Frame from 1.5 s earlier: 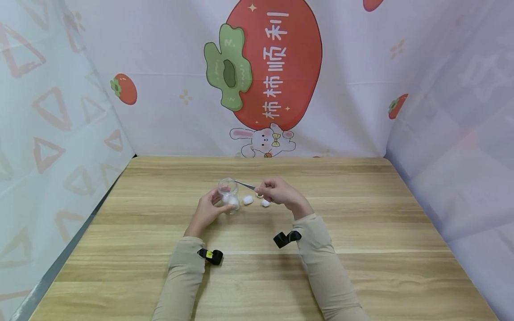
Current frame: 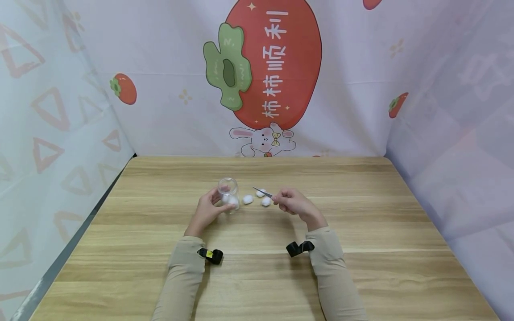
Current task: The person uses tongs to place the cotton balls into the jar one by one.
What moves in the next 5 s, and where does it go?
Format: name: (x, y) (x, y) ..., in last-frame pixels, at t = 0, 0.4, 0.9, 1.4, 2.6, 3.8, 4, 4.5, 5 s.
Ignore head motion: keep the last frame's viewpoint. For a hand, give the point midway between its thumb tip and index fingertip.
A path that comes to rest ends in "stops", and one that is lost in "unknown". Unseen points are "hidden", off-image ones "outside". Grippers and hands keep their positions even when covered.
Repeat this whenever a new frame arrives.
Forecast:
metal tongs: (266, 193) (268, 194) (271, 196) (273, 197) (280, 201) (281, 207) stops
right hand: (275, 202) (277, 203) (279, 205) (281, 206) (288, 210) (289, 215) stops

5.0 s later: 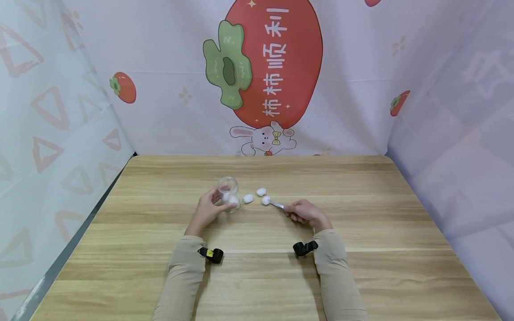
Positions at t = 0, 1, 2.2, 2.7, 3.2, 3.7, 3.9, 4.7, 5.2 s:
metal tongs: (278, 205) (277, 205) (276, 202) (274, 199) (273, 197) (271, 193) (270, 191) (263, 187) (258, 185)
white cotton ball: (266, 201) (265, 201) (264, 197) (261, 193) (259, 191) (257, 187) (256, 185) (249, 181) (243, 180)
right hand: (286, 213) (285, 213) (284, 210) (283, 208) (282, 206) (280, 203) (280, 200) (273, 196) (268, 195)

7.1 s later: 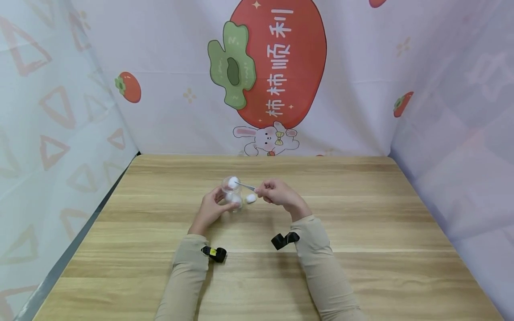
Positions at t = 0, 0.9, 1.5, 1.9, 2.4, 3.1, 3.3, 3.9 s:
metal tongs: (247, 187) (261, 194) (276, 191) (275, 194) stops
right hand: (258, 196) (272, 204) (284, 201) (282, 205) stops

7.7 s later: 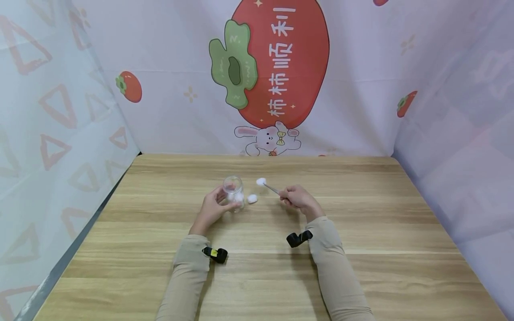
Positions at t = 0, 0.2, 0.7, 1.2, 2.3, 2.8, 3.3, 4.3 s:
metal tongs: (272, 189) (272, 188) (268, 184) (259, 184) (250, 187) (254, 186) (261, 193) (263, 205)
white cotton ball: (261, 182) (260, 180) (254, 176) (246, 175) (234, 182) hidden hidden hidden
right hand: (280, 197) (280, 196) (277, 193) (270, 193) (260, 197) (265, 197) (269, 203) (270, 214)

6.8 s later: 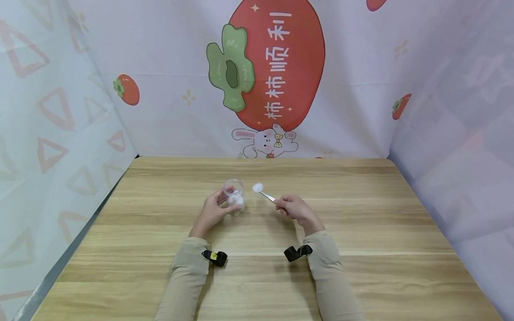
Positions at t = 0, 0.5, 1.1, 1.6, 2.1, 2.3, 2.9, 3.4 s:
metal tongs: (269, 197) (269, 192) (263, 192) (257, 195) (253, 194) (252, 193) (252, 194) (265, 191)
white cotton ball: (258, 187) (258, 182) (250, 182) (243, 185) (240, 185) (240, 185) (239, 198) hidden
right hand: (276, 208) (278, 204) (273, 204) (266, 206) (263, 204) (262, 204) (261, 205) (273, 203)

